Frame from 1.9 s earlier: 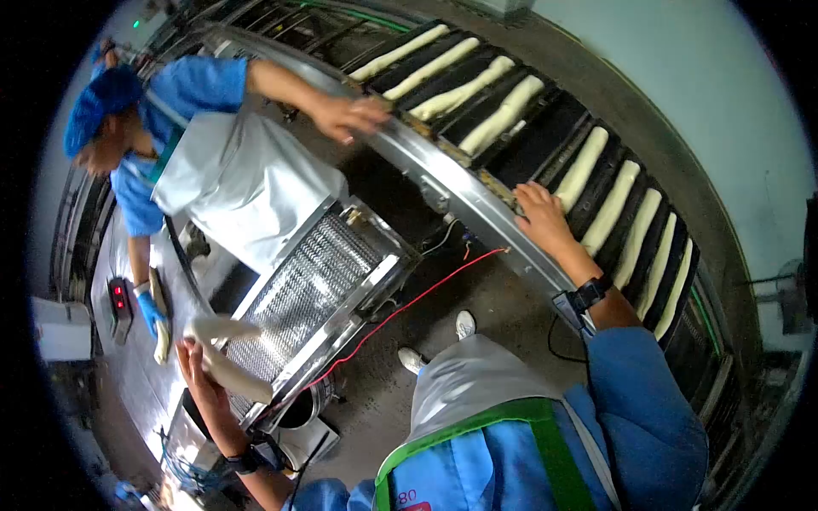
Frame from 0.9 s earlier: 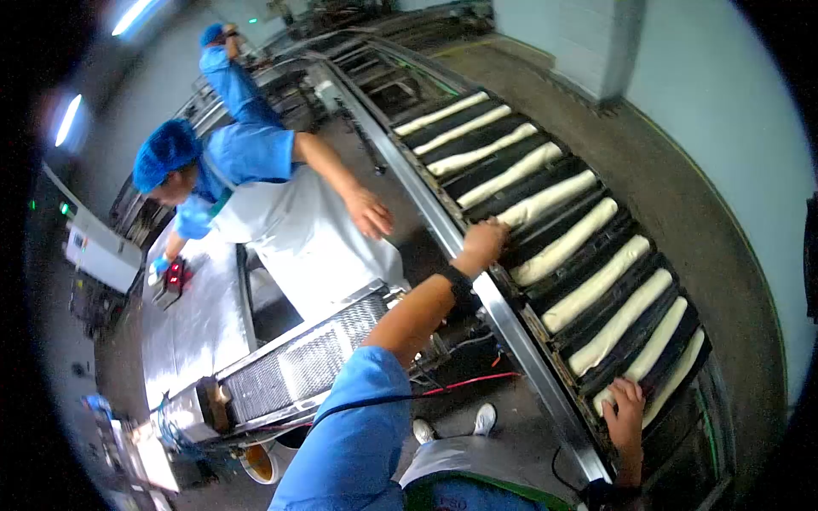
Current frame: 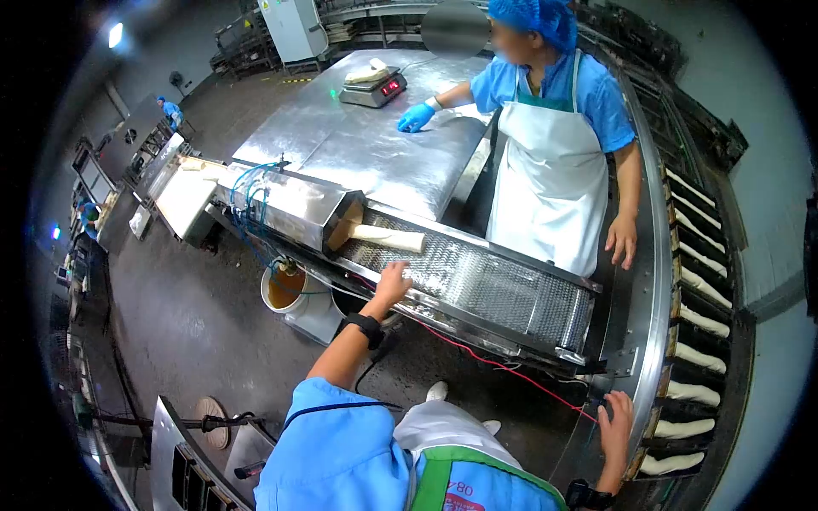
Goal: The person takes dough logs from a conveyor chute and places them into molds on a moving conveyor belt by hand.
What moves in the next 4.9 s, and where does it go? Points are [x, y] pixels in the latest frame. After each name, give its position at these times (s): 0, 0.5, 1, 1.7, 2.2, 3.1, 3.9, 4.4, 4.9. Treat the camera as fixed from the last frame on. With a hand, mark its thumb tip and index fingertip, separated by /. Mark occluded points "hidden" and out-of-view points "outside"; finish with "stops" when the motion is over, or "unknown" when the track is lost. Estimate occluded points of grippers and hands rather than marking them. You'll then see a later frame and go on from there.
dough log: [387, 238] [408, 256] [438, 277] [697, 436] outside [640, 498] [706, 353] stops
dough log: hidden hidden hidden hidden hidden hidden hidden [374, 263] [388, 280]
black five-slot mold tray: hidden hidden hidden hidden hidden outside [668, 467] [682, 417] [687, 424]
left hand: [408, 280]/[406, 263] [365, 258]/[369, 242] [381, 270]/[385, 254] outside/[695, 500] outside outside [475, 375]/[480, 360] [380, 277]/[370, 272] [374, 269]/[370, 271]
right hand: [599, 413]/[607, 400] [575, 439]/[585, 427] [547, 509]/[560, 502] outside outside outside outside [628, 486]/[636, 484] [627, 486]/[632, 486]

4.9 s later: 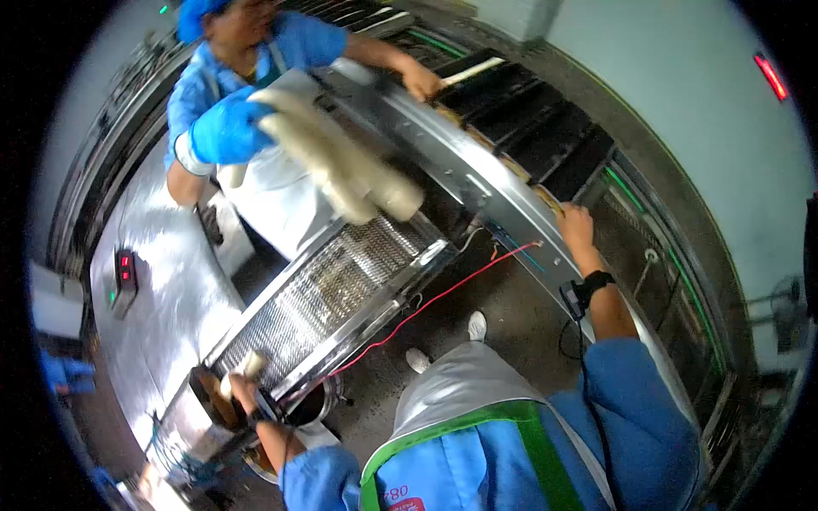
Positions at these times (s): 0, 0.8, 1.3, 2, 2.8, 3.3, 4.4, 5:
dough log: [248, 368] [559, 78] [605, 155] [608, 148] [607, 123] [613, 131] [544, 95] [544, 95]
dough log: hidden hidden hidden hidden hidden hidden [225, 393] [244, 349]
black five-slot mold tray: [521, 128] [590, 121] [593, 114] [584, 112] [568, 87] [564, 96] [505, 65] [505, 65]
left hand: [239, 374]/[241, 377] [474, 125]/[436, 103] [569, 179]/[569, 166] [569, 186]/[581, 170] [601, 139]/[604, 121] [604, 159]/[602, 154] [253, 397]/[247, 394] [231, 361]/[224, 356]
right hand: [558, 213]/[563, 207] [575, 221]/[576, 215] [575, 216]/[577, 209] [569, 218]/[568, 204] [560, 215]/[559, 205] [558, 214]/[558, 199] [549, 243]/[547, 227] [588, 294]/[591, 282]

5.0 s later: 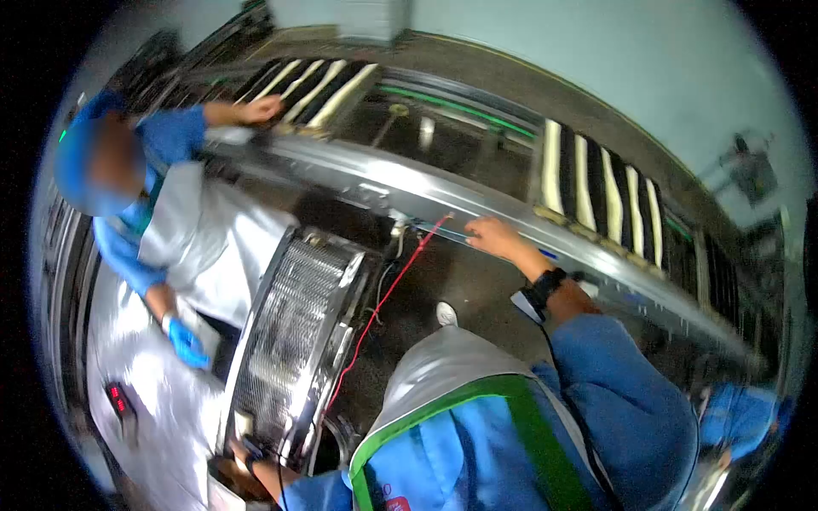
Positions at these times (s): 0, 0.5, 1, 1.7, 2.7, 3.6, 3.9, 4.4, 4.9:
dough log: [243, 424] [248, 416] [249, 434] [273, 415] [278, 352] [564, 166] [543, 150] [482, 127] [365, 81]
black five-slot mold tray: [718, 275] [718, 275] [718, 275] [702, 273] [666, 246] [627, 195] [605, 188] [570, 160] [467, 150]
left hand: [237, 438]/[230, 438] [249, 441]/[239, 438] [228, 448]/[227, 436] [260, 430]/[251, 407] [275, 356]/[268, 342] [555, 184]/[549, 169] [532, 190]/[526, 181] [470, 163]/[464, 149] [323, 322]/[304, 312]
right hand: [470, 241]/[470, 229] [487, 264]/[487, 253] [472, 275]/[471, 262] [654, 280]/[669, 277] [613, 247]/[618, 251] [645, 271]/[650, 263] [651, 262]/[659, 262] [619, 245]/[627, 240] [546, 217]/[550, 209]

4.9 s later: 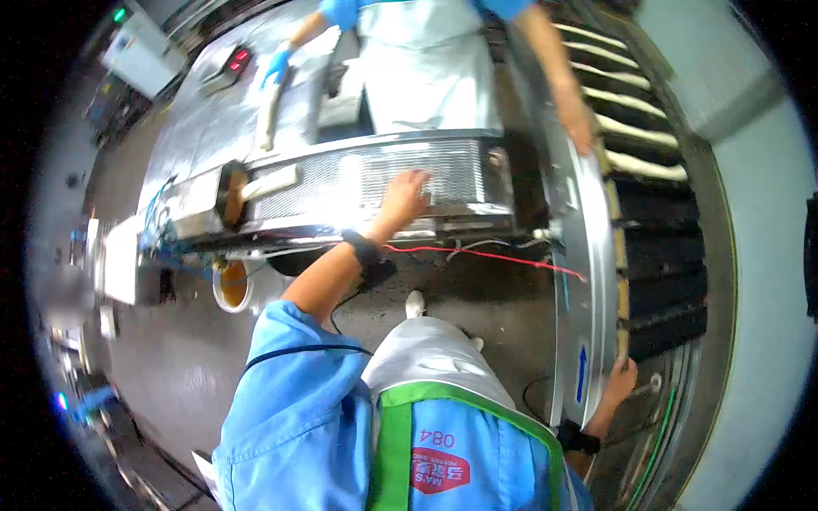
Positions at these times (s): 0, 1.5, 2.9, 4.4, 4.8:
dough log: [271, 181] [531, 102] [687, 215] stops
dough log: hidden hidden hidden [253, 180] [271, 177]
black five-slot mold tray: [654, 249] [699, 212] [666, 184] [662, 191] [663, 173]
left hand: [428, 199]/[427, 178] [516, 93]/[511, 69] [383, 208]/[378, 196] [264, 180]/[261, 193] [272, 167]/[273, 167]
right hand: [620, 359]/[627, 359] [620, 305]/[629, 303] [635, 285]/[645, 279] [645, 301]/[654, 297] [640, 287]/[646, 287]

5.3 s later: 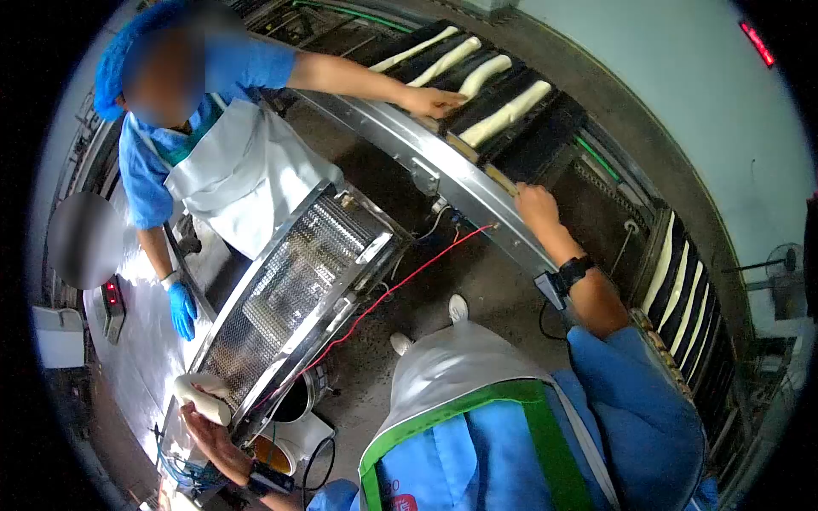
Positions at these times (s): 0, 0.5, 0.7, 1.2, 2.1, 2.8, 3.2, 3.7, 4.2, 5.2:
dough log: [202, 393] [540, 84] [581, 124] [581, 124] [581, 124] [581, 124] hidden hidden hidden hidden
black five-slot mold tray: [483, 100] [531, 99] [555, 92] [615, 106] [615, 106] [615, 106] hidden hidden hidden hidden
black five-slot mold tray: hidden hidden hidden [740, 343] [717, 372] [716, 420] [717, 426] [711, 433] [715, 429] hidden
left hand: [191, 414]/[188, 401] [517, 108]/[509, 78] [517, 136]/[512, 113] [482, 217]/[485, 196] [474, 357]/[473, 338] outside outside outside outside unknown
right hand: [521, 198]/[523, 191] [519, 196]/[518, 192] [529, 196]/[523, 184] [616, 251]/[618, 234] [680, 353]/[676, 367] [678, 363]/[680, 377] [681, 369]/[682, 367] [674, 393]/[686, 376] [667, 409]/[681, 396] [744, 414]/[748, 404]

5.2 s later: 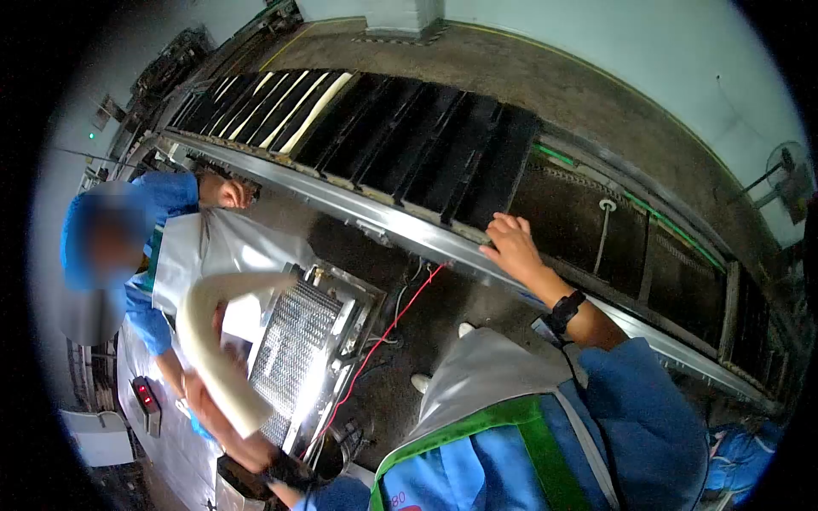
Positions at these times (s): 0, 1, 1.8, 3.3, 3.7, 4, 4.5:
dough log: [202, 335] [530, 144] [549, 158] stops
dough log: hidden hidden [244, 452] [272, 218] [499, 133] stops
black five-slot mold tray: [419, 147] [426, 112] [417, 153] [444, 117] [466, 97] [460, 106] [412, 148]
left hand: [210, 371]/[210, 355] [511, 207]/[505, 206] [406, 291]/[402, 275] [264, 233]/[267, 212] [464, 163]/[459, 151] [454, 219]/[459, 203] [344, 381]/[338, 371]
right hand: [484, 250]/[491, 234] [521, 238]/[519, 219] [535, 240]/[537, 227] [545, 236]/[548, 227] [548, 229]/[550, 222] [545, 234]/[546, 223] [542, 238]/[542, 222]

